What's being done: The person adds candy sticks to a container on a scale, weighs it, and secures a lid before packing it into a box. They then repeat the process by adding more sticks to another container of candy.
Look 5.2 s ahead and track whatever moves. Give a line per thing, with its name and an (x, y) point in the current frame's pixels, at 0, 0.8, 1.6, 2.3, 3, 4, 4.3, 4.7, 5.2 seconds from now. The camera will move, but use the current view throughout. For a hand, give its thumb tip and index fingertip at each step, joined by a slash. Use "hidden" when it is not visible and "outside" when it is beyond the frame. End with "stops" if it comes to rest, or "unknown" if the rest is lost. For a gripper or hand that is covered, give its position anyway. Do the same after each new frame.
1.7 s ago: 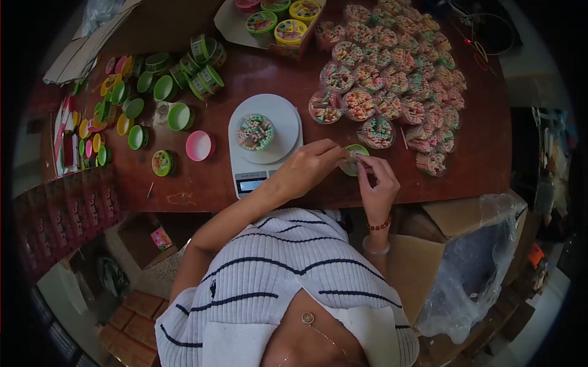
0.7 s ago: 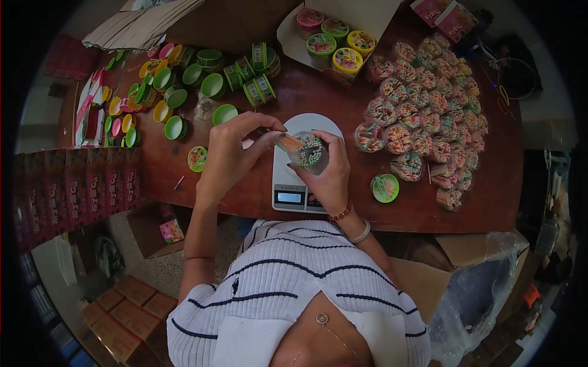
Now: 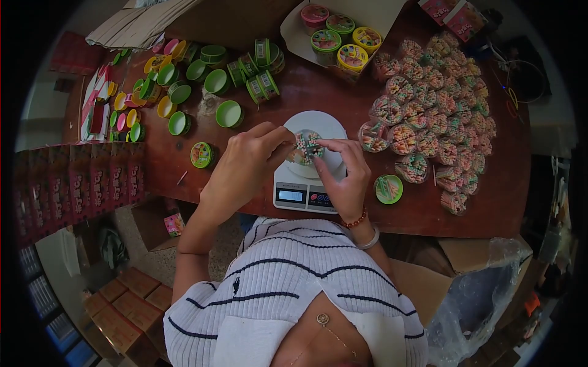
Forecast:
pink candy stick: hidden hidden (259, 161) (264, 167) (270, 145) (280, 138) (280, 144) hidden hidden
pale candy stick: hidden hidden hidden hidden (404, 195) (316, 173) (320, 152) hidden hidden
left hand: (292, 152)/(288, 141) (300, 157)/(297, 143) (263, 153)/(252, 145) (254, 176)/(247, 174) (268, 151)/(265, 143) (269, 147)/(264, 141) (267, 146)/(265, 138) (280, 142)/(285, 132) (250, 160)/(233, 135)
right hand: (317, 159)/(323, 143) (319, 159)/(323, 145) (334, 172)/(335, 166) (316, 177)/(321, 168) (412, 197)/(413, 193) (330, 179)/(333, 176) (336, 154)/(337, 151) (317, 154)/(316, 141) (373, 157)/(375, 145)

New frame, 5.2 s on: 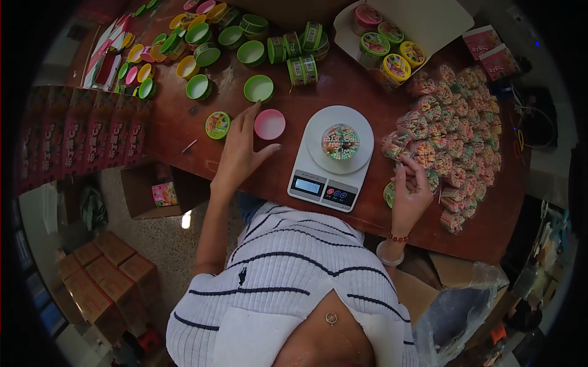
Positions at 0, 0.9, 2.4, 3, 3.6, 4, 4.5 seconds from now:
clear tub of candy sticks: (340, 144) (340, 144) (365, 138) (373, 20) (319, 62) stops
pink lid: (269, 124) (231, 176) (355, 127) (377, 11) (318, 44) stops
pink printed candy box: (390, 48) (390, 48) (390, 48) (390, 48) (384, 41) (368, 51) (355, 46)
stack of green lids: (302, 70) (302, 70) (302, 70) (302, 70) (302, 70) (302, 70) (240, 167)
left hand: (275, 141)/(264, 111) (237, 192)/(231, 156) (364, 135)/(360, 106) (383, 27)/(374, 1) (334, 20)/(324, 24) (329, 35)/(317, 33) (245, 171)/(249, 154)
right hand: (399, 166)/(403, 155) (365, 160)/(384, 137) (385, 123)/(360, 113) (410, 70)/(426, 83) (407, 69)/(398, 86) (401, 79)/(402, 83) (347, 81)/(350, 75)

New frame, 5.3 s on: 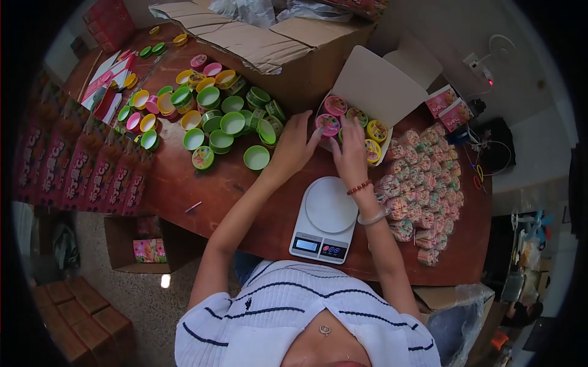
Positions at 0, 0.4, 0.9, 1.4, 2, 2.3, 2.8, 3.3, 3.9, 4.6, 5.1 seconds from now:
pink printed candy box: (355, 127) (346, 139) (345, 139) (345, 147) (351, 147) (354, 141) (355, 141) (352, 143) (351, 143) stops
left hand: (317, 130)/(314, 113) (313, 143)/(300, 124) (311, 124)/(309, 115) (300, 134)/(303, 122) (311, 132)/(309, 113) (320, 107)/(316, 90) (315, 119)/(311, 100) (307, 152)/(311, 132) (305, 153)/(310, 132) (310, 148)/(311, 122) (307, 157)/(308, 136)
right hand: (333, 139)/(341, 119) (378, 147)/(393, 135) (375, 139)/(378, 133) (381, 149)/(377, 136) (392, 152)/(396, 134) (399, 131)/(402, 115) (392, 144)/(400, 130) (381, 169)/(388, 150) (379, 170)/(384, 157) (363, 163)/(376, 133) (383, 150)/(384, 139)

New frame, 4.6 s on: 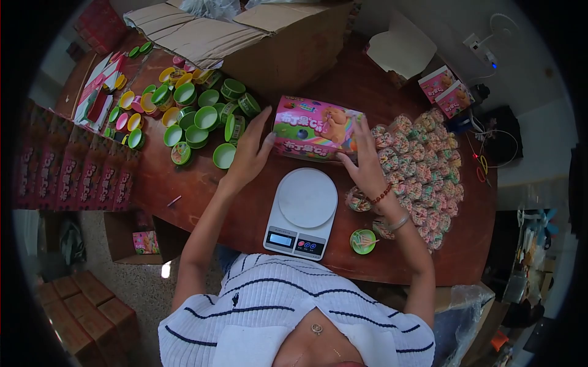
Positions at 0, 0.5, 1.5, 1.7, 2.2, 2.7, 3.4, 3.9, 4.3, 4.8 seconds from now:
pink printed candy box: (316, 129) (321, 130) (321, 129) (319, 134) (322, 128) (320, 129) (320, 127) (324, 125) (218, 148) (152, 185)
left hand: (278, 139)/(277, 112) (278, 148)/(278, 126) (285, 125)/(280, 97) (273, 132)/(279, 121) (275, 145)/(277, 124) (273, 146)/(275, 126) (296, 149)/(310, 123) (294, 157)/(296, 119) (168, 218)/(134, 192) (148, 222)/(128, 219)
right hand: (339, 153)/(352, 119) (363, 138)/(367, 126) (353, 140)/(365, 110) (362, 143)/(357, 126) (361, 157)/(365, 137) (358, 162)/(362, 144) (340, 157)/(339, 127) (333, 160)/(348, 115) (223, 196)/(195, 142) (157, 180)/(135, 163)

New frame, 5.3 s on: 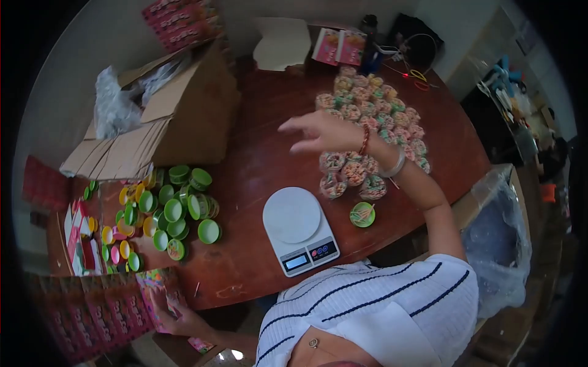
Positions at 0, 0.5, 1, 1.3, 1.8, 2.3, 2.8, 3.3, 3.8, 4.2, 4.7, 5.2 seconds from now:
clear tub of candy sticks: hidden (414, 192) (394, 176) (445, 177) (435, 172) stops
clear tub of candy sticks: (325, 103) (325, 103) (325, 103) (325, 103) (292, 198) (288, 211) stops
empty candy box with white interior: (282, 45) (282, 45) (282, 45) (282, 45) (282, 45) (282, 45) (281, 42) (282, 98) (263, 137) stops
left hand: (165, 296)/(150, 288) (235, 210)/(233, 194) (226, 223)/(222, 210) (295, 158)/(291, 124) (297, 213)/(295, 178) (151, 217)/(135, 206) (188, 221)/(187, 207) (182, 271)/(177, 261) (245, 218)/(247, 206) (269, 208)/(271, 193) (361, 217)/(359, 209) (361, 219)/(360, 214)
right hand: (295, 151)/(283, 129) (415, 192)/(431, 172) (394, 182)/(398, 153) (443, 176)/(449, 163) (419, 174)/(420, 165) (366, 184)/(364, 175) (292, 69)/(288, 63) (286, 115)/(282, 109) (297, 171)/(288, 157) (384, 187)/(383, 178) (373, 216)/(370, 202) (375, 211)/(374, 206)

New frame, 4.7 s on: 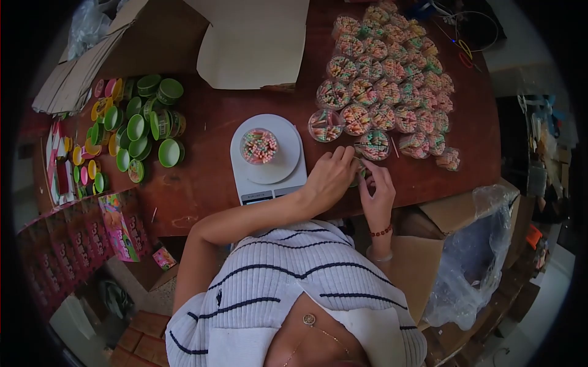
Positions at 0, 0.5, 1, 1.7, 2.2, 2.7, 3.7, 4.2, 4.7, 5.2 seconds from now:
clear tub of candy sticks: (259, 147) (259, 147) (259, 147) (256, 150) (268, 141) (268, 142) (271, 136) (271, 136) (266, 137) (259, 144)
bunch of candy sticks: hidden hidden (357, 171) (220, 152) (248, 134) hidden hidden hidden hidden hidden
small bunch of pink, green and orange candy sticks: hidden hidden hidden hidden hidden hidden hidden hidden (200, 129) (217, 130)
left hand: (349, 175)/(349, 165) (348, 178)/(348, 170) (347, 180)/(352, 171) (205, 165)/(208, 139) (243, 146)/(246, 131) (256, 146)/(264, 126) (352, 178)/(350, 173) (337, 185)/(337, 179) (216, 132)/(214, 128) (226, 136)/(226, 127)
right hand: (362, 178)/(365, 162) (367, 174)/(368, 167) (364, 174)/(365, 165) (248, 164)/(248, 129) (258, 154)/(264, 114) (258, 157)/(268, 114) (358, 178)/(363, 161) (360, 172)/(360, 163) (259, 158)/(266, 118) (250, 159)/(256, 126)

